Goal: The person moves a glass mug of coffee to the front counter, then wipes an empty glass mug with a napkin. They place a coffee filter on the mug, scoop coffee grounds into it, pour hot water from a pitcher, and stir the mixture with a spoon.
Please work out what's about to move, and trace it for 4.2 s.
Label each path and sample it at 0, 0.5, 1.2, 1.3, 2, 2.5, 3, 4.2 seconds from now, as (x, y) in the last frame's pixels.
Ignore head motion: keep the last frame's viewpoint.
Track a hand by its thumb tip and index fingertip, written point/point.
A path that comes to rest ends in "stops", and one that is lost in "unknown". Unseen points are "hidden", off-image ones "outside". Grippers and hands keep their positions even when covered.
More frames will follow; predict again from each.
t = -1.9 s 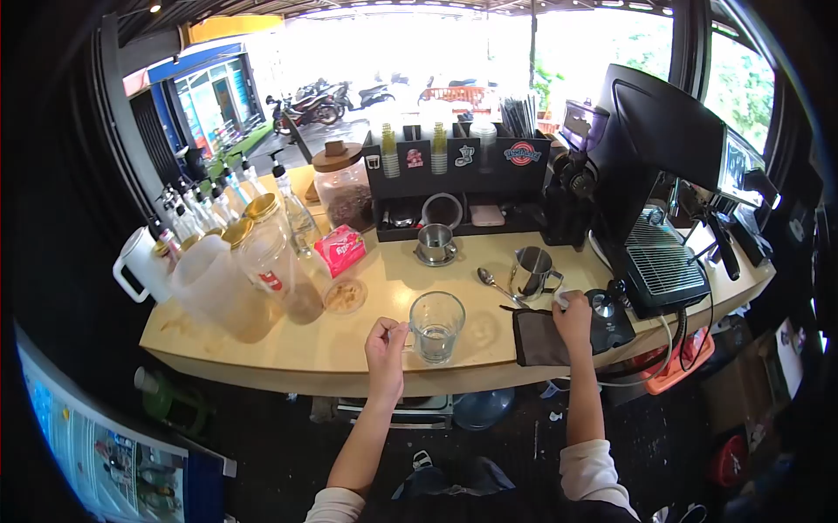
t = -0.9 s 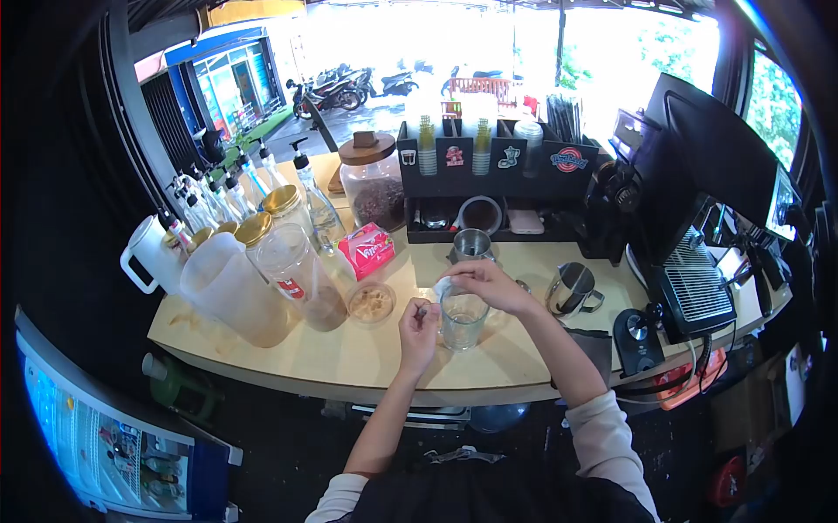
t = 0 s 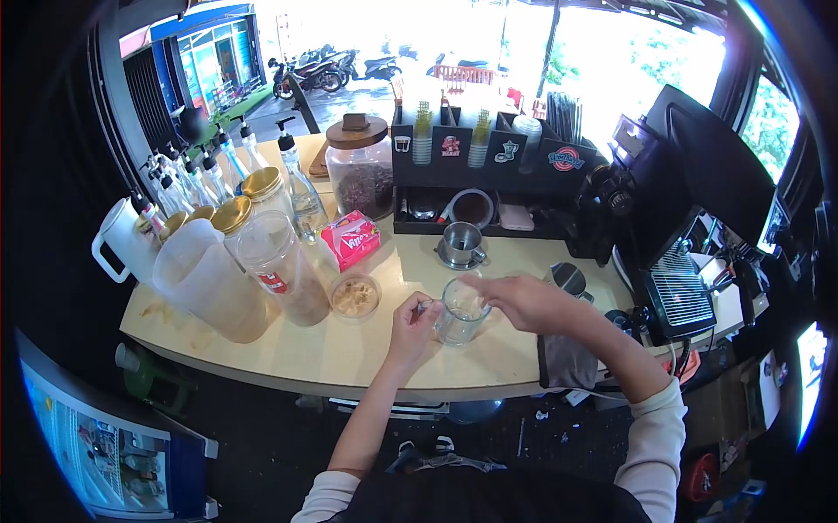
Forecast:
clear glass mug: (462, 310) (481, 295) (495, 301) (496, 305) (474, 311) (479, 298) (446, 288) (468, 308)
white paper napkin: (473, 290) (503, 278) (512, 304) (523, 300) (501, 298) (484, 296) hidden (515, 297)
left hand: (440, 301)/(434, 312) (463, 293)/(449, 311) (495, 305)/(477, 309) (494, 309)/(473, 313) (488, 333)/(461, 335) (492, 319)/(467, 319) (406, 255)/(412, 292) (443, 274)/(436, 301)
right hand: (502, 299)/(465, 272) (511, 270)/(515, 253) (524, 305)/(523, 278) (539, 295)/(534, 271) (520, 292)/(499, 260) (514, 315)/(495, 297) (520, 323)/(503, 306) (524, 309)/(521, 289)

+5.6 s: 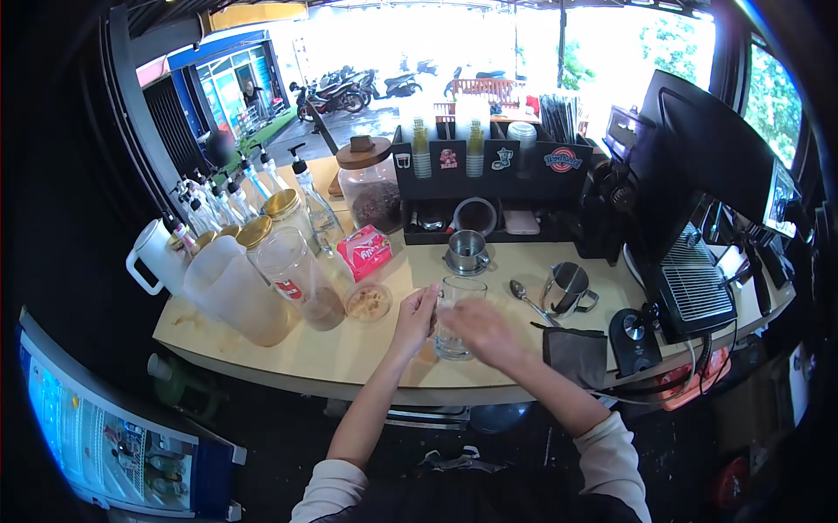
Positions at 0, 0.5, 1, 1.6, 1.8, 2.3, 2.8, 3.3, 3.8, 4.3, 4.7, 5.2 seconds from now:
clear glass mug: (458, 314) (443, 318) (433, 321) (434, 324) (432, 322) (433, 332) (427, 351) (425, 327) (430, 307) (437, 313) stops
white paper napkin: (444, 311) (476, 290) (454, 290) (433, 289) (426, 289) (444, 286) (435, 282) (426, 277) (435, 279) (445, 309) (413, 276) (408, 296)
left hand: (432, 284)/(429, 308) (418, 284)/(414, 303) (404, 292)/(408, 309) (408, 291)/(409, 310) (407, 291)/(409, 306) (419, 282)/(433, 305) (422, 294)/(440, 317) (398, 283)/(413, 292) (411, 291)/(408, 303) (418, 298)/(414, 310) (412, 288)/(409, 302) (415, 290)/(414, 305)
right hand: (462, 323)/(452, 305) (491, 296)/(485, 286) (454, 311)/(446, 301) (463, 308)/(453, 303) (442, 297)/(432, 289) (468, 290)/(455, 283) (461, 342)/(454, 346) (445, 294)/(437, 284) (467, 284)/(456, 278) (454, 306)/(447, 297) (432, 272)/(422, 268) (432, 284)/(429, 281)

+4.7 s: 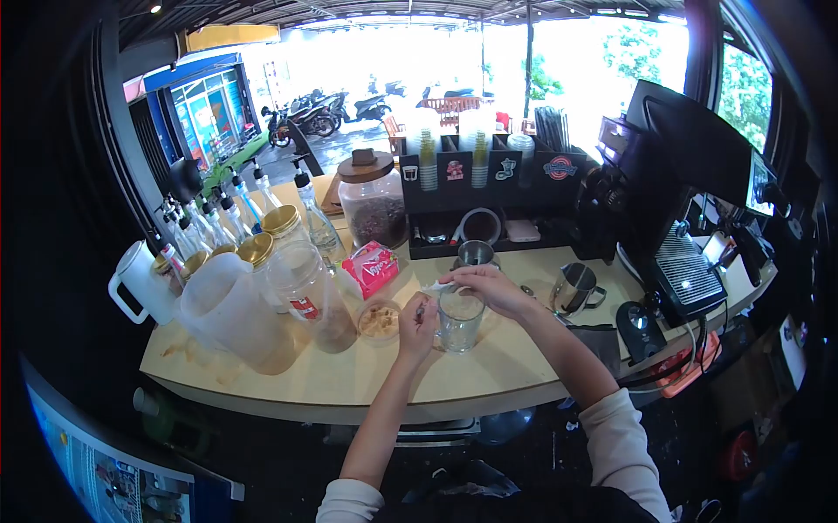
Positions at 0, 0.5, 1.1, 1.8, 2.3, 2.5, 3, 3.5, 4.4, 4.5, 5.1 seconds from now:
clear glass mug: (460, 318) (461, 322) (462, 316) (462, 316) (461, 314) (464, 316) (463, 316) (462, 317) (479, 321) (475, 320) (445, 330)
white paper napkin: (436, 286) (436, 306) (458, 286) (485, 281) (469, 289) (461, 292) (459, 324) (489, 294) (481, 302) (480, 303) (496, 318)
left hand: (433, 299)/(430, 314) (436, 301)/(434, 316) (440, 303)/(437, 320) (441, 302)/(432, 323) (438, 301)/(433, 323) (438, 302)/(435, 324) (429, 303)/(434, 325) (436, 300)/(429, 324) (454, 304)/(460, 328) (447, 305)/(455, 330) (404, 309)/(411, 322)
right hand: (456, 280)/(444, 277) (459, 292)/(456, 289) (463, 283)/(457, 276) (494, 306)/(482, 292) (481, 321)/(462, 307) (467, 294)/(450, 270) (492, 334)/(465, 323) (490, 311)/(494, 283) (499, 311)/(500, 301) (488, 315)/(491, 301) (505, 320)/(503, 297)

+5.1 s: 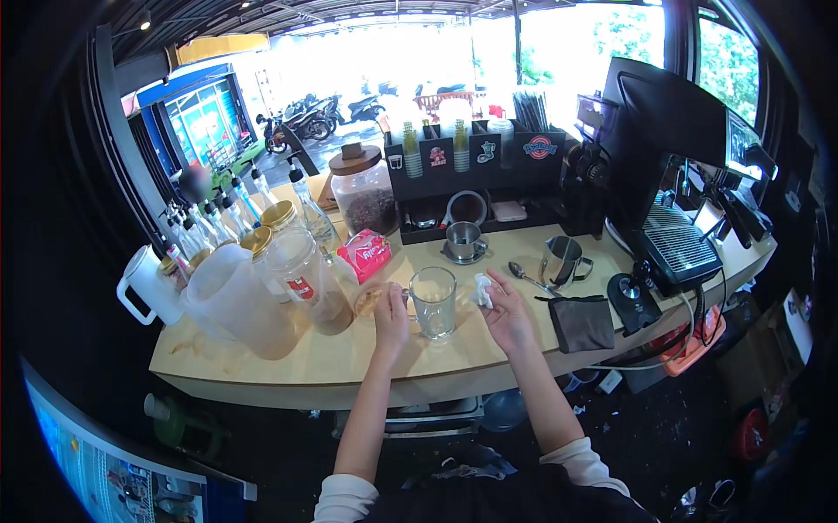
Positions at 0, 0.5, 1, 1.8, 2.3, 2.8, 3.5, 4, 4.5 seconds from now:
white paper napkin: (482, 290) (481, 311) (525, 307) (581, 251) (585, 246) stops
left hand: (394, 285)/(401, 299) (482, 310)/(477, 298) (517, 293)/(510, 280) (532, 271)/(525, 254) (534, 269)/(530, 254) (449, 286)/(440, 268) (438, 316)/(414, 286) (441, 307)/(411, 282) (437, 308)/(409, 284)
right hand: (489, 290)/(487, 269) (499, 314)/(496, 290) (535, 306)/(532, 301) (588, 258)/(591, 243) (594, 250)/(594, 240) (494, 245)/(493, 226) (485, 252)/(482, 239) (501, 311)/(506, 310) (515, 349)/(502, 334)

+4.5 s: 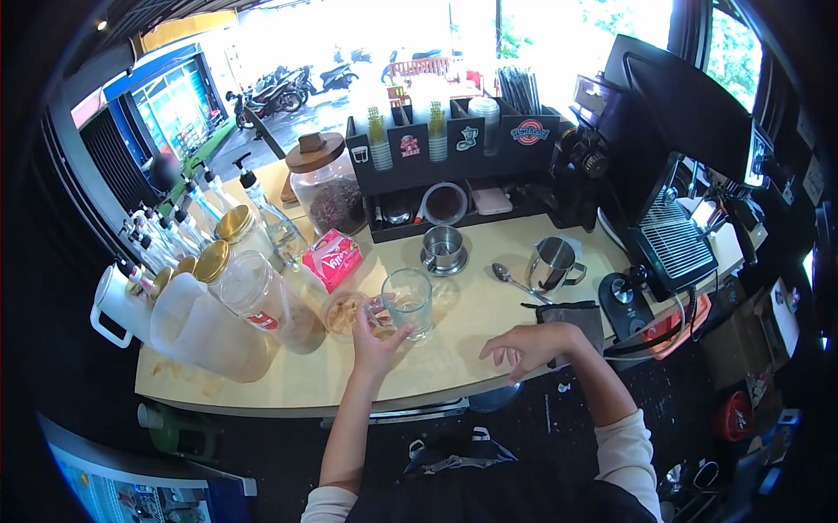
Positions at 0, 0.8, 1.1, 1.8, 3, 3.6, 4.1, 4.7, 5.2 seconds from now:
metal drip coffee filter: (443, 250) (442, 253) (448, 239) (403, 277) stops
clear jar of coffee grounds with red label: (272, 306) (272, 306) (272, 306) (272, 306) (270, 307) (297, 290) (302, 306) stops
left hand: (414, 327)/(382, 300) (413, 327)/(384, 301) (413, 326)/(384, 300) (413, 328)/(380, 301) (302, 339)/(256, 332) (308, 331)/(263, 296) (305, 340)/(262, 303) stops
right hand: (500, 372)/(486, 353) (439, 274)/(451, 216) (437, 258)/(466, 198) (391, 301)/(408, 223) (277, 295)/(275, 275) (262, 312)/(265, 309) (302, 333)/(296, 322) (305, 331)/(303, 315) (298, 337)/(294, 327)

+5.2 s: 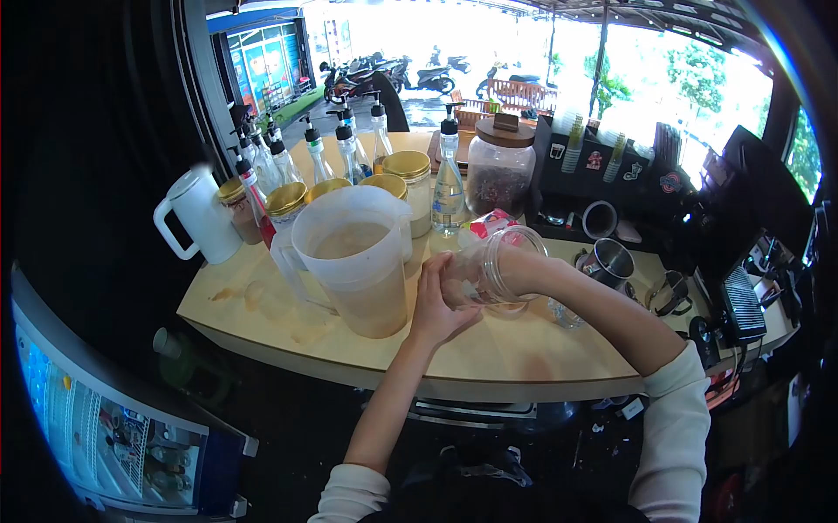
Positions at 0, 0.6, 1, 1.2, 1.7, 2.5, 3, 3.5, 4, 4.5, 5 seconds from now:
clear jar of coffee grounds with red label: (490, 271) (484, 269) (476, 262) (475, 257) (470, 250) (457, 254) stops
white plastic scoop: hidden hidden (492, 268) (504, 253) (518, 211) (644, 251) (645, 253) (634, 246) (639, 247) (642, 251) (632, 262)
left hand: (479, 306)/(450, 254) (478, 305)/(449, 253) (479, 304)/(443, 253) (479, 304)/(440, 256) (480, 304)/(434, 256) (571, 312)/(559, 267) (605, 298)/(582, 245) stops
right hand: (485, 297)/(480, 286) (491, 283)/(490, 274) (505, 269)/(499, 265) (515, 261)/(511, 250) (554, 226)/(549, 215) (662, 267)/(659, 253) (662, 272)/(660, 258) (653, 266)/(651, 251) (658, 270)/(657, 252) (660, 275)/(658, 257) (651, 288)/(651, 269)

